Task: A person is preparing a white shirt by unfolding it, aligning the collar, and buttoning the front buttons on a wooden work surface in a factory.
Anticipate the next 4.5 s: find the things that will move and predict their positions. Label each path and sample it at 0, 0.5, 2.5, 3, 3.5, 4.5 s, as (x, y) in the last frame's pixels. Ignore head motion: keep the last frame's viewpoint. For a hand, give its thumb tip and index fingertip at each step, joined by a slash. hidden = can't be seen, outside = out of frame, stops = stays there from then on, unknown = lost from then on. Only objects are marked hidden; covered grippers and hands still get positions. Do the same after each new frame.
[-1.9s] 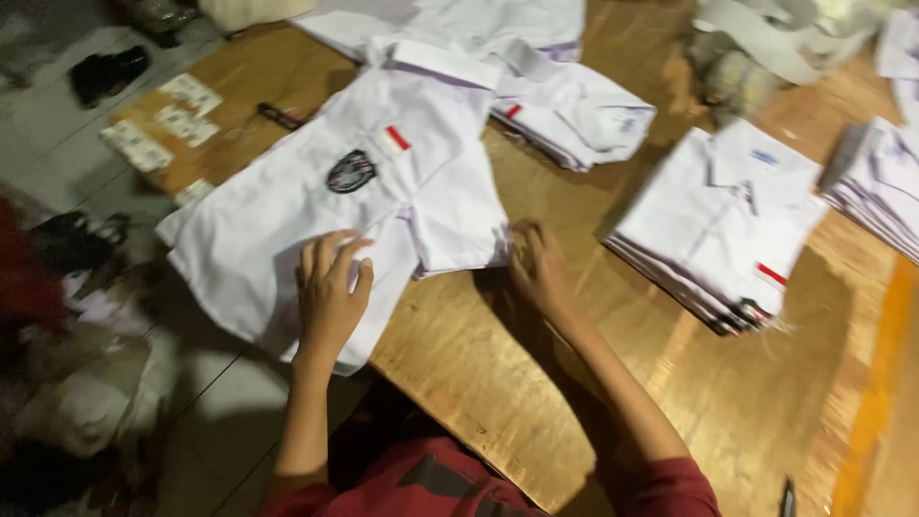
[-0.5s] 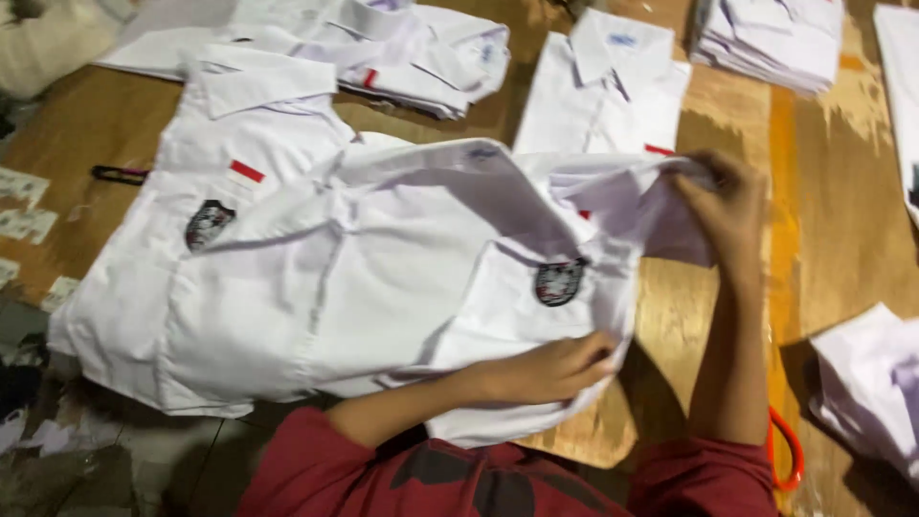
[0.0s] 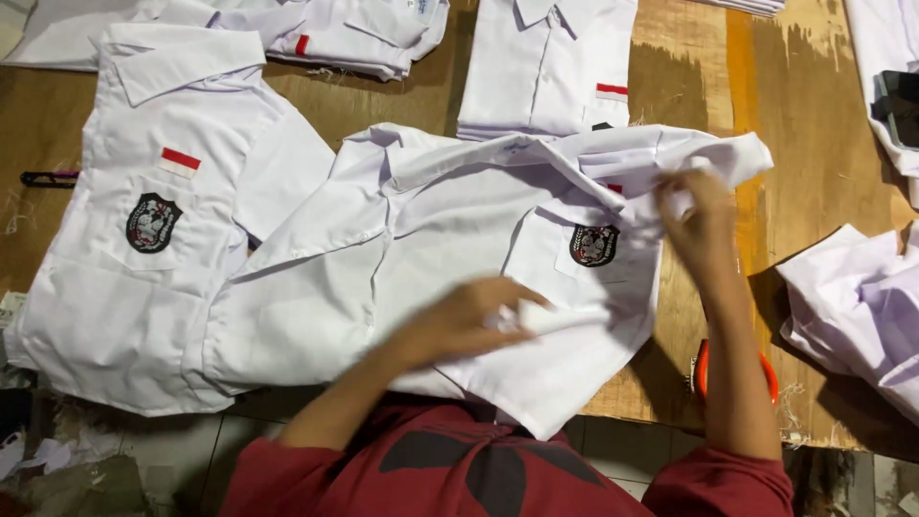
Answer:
white short-sleeved shirt with crest: (459, 266) (475, 269) (479, 232) (553, 282) (543, 309) (555, 282)
left hand: (531, 338)/(545, 303) (322, 258)/(322, 258) unknown
right hand: (658, 192)/(660, 183) (510, 334)/(501, 325) (461, 424)/(460, 345) (796, 396)/(786, 406) (776, 395)/(771, 378) (806, 232)/(790, 230)

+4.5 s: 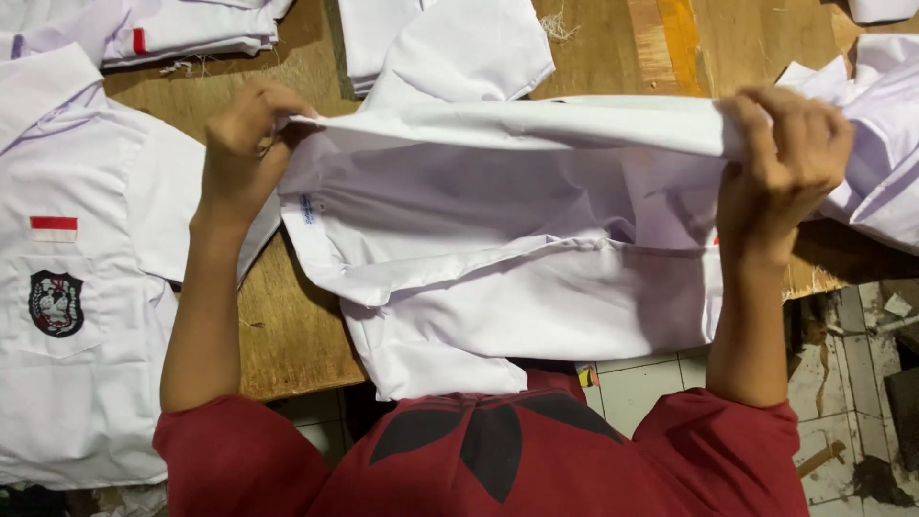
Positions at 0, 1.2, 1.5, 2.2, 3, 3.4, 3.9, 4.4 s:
white short-sleeved shirt with crest: (503, 230) (506, 245) (512, 203) (515, 222) (530, 222) (534, 223) (523, 223) (523, 225)
left hand: (289, 118)/(305, 112) (364, 270)/(355, 244) (360, 204)/(324, 167) (384, 234)/(359, 219) (383, 199)/(392, 208) (393, 210)/(399, 218) (400, 220)/(405, 225) (398, 219)/(392, 242)
right hand: (750, 92)/(734, 96) (759, 186)/(755, 182) (820, 66)/(804, 67) (613, 202)/(613, 146) (392, 190)/(397, 179) (409, 197)/(411, 201) (413, 202)/(428, 222) (412, 216)/(433, 231)

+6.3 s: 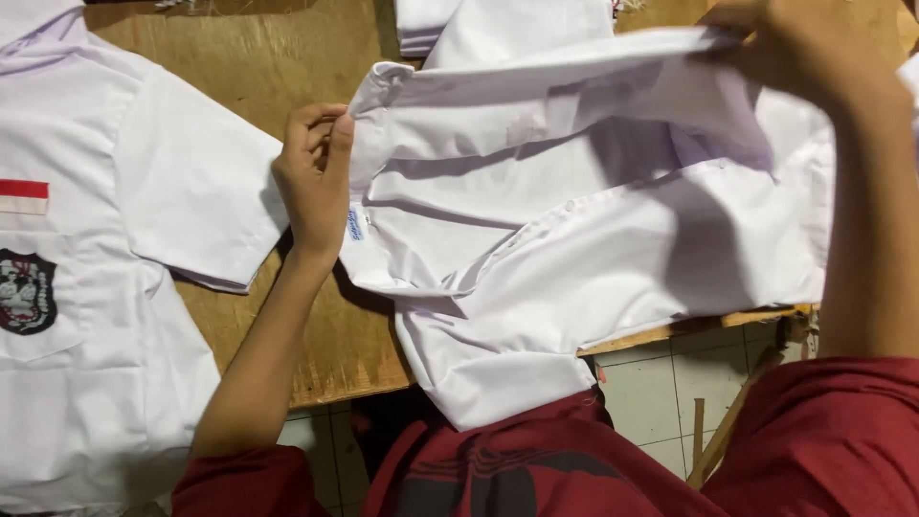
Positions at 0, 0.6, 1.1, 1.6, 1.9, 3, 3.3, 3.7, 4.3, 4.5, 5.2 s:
white short-sleeved shirt with crest: (574, 208) (559, 204) (559, 211) (553, 214) (551, 212) (540, 223) (545, 233) (536, 234) (555, 231) (546, 223) (561, 221)
left hand: (344, 119)/(339, 113) (339, 113)/(339, 106) (324, 114)/(320, 107) (318, 115)/(314, 109) (319, 116)/(315, 109) (433, 247)/(438, 203) (457, 393)/(472, 386) (444, 396)/(452, 398) (494, 300)/(499, 226) (494, 299)/(492, 221) (508, 327)/(496, 302)

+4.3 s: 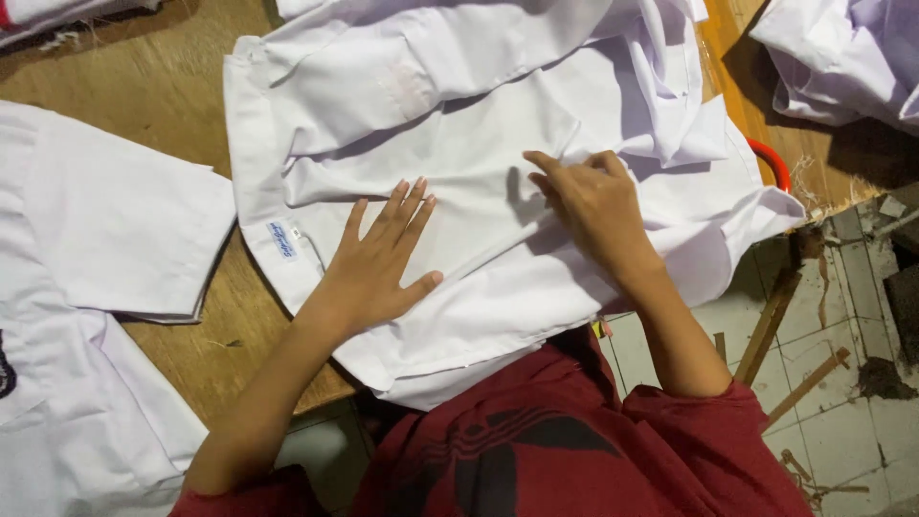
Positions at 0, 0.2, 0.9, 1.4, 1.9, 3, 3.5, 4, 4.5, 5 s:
white short-sleeved shirt with crest: (488, 194) (480, 187) (492, 182) (479, 204) (483, 217) (470, 171) (486, 165) (486, 165) (501, 174) (494, 184)
left hand: (440, 276)/(431, 200) (440, 276)/(424, 196) (453, 302)/(443, 279) (416, 344)/(436, 356) (406, 384)/(437, 373) (262, 173)/(285, 158) (290, 169)/(309, 173) (287, 194)/(285, 206) (300, 177)/(306, 161) (289, 70)/(257, 45)
right hand: (539, 182)/(530, 157) (524, 185)/(529, 164) (787, 126)/(815, 76) (668, 343)/(651, 334) (691, 331)/(675, 315) (698, 259)/(697, 183) (685, 270)/(664, 184) (786, 211)/(751, 196) (741, 77)/(718, 36) (662, 15)/outside

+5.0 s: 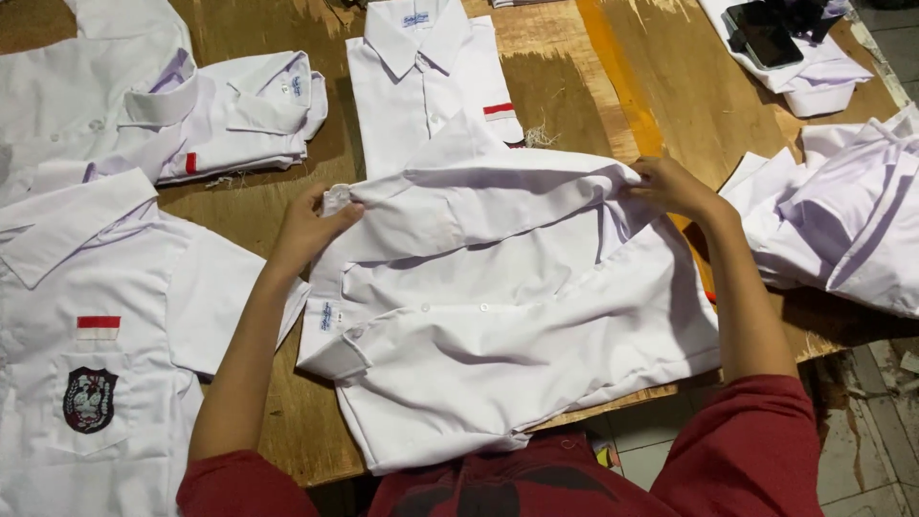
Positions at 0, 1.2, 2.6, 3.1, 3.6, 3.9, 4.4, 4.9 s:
white short-sleeved shirt with crest: (503, 302) (525, 306) (532, 286) (526, 276) (535, 275) (536, 271) (537, 265) (528, 275)
left hand: (367, 213)/(350, 195) (368, 397)/(365, 366) (399, 313)/(395, 298) (405, 333)/(402, 328) (392, 321)/(383, 333) (400, 324)/(394, 326) (398, 324)/(397, 321) (394, 324)/(393, 329)
right hand: (634, 194)/(619, 174) (496, 296)/(482, 287) (491, 280)/(481, 205) (418, 285)/(420, 286) (444, 325)/(438, 321) (435, 316)/(430, 307) (452, 289)/(449, 287) (762, 333)/(771, 329)

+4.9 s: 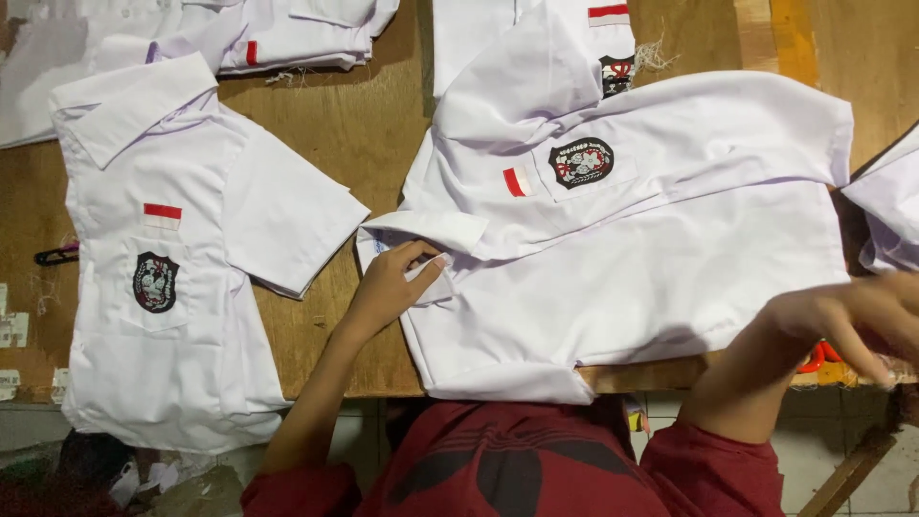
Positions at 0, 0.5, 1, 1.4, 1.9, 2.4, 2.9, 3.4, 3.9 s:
white short-sleeved shirt with crest: (603, 230) (618, 231) (625, 229) (628, 234) (636, 226) stops
left hand: (443, 261)/(441, 265) (471, 222)/(471, 219) (461, 173)/(465, 167) (483, 201)/(487, 187) (493, 218)/(491, 199) (497, 220)/(483, 243) (502, 234)/(490, 219) (484, 233)/(485, 218) (488, 217)/(482, 234)
right hand: (914, 357)/outside (508, 229)/(510, 205) (499, 173)/(488, 164) (516, 202)/(524, 195) (506, 222)/(514, 220) (516, 213)/(519, 221) (513, 211)/(516, 228) (513, 209)/(504, 216) (512, 211)/(504, 214)

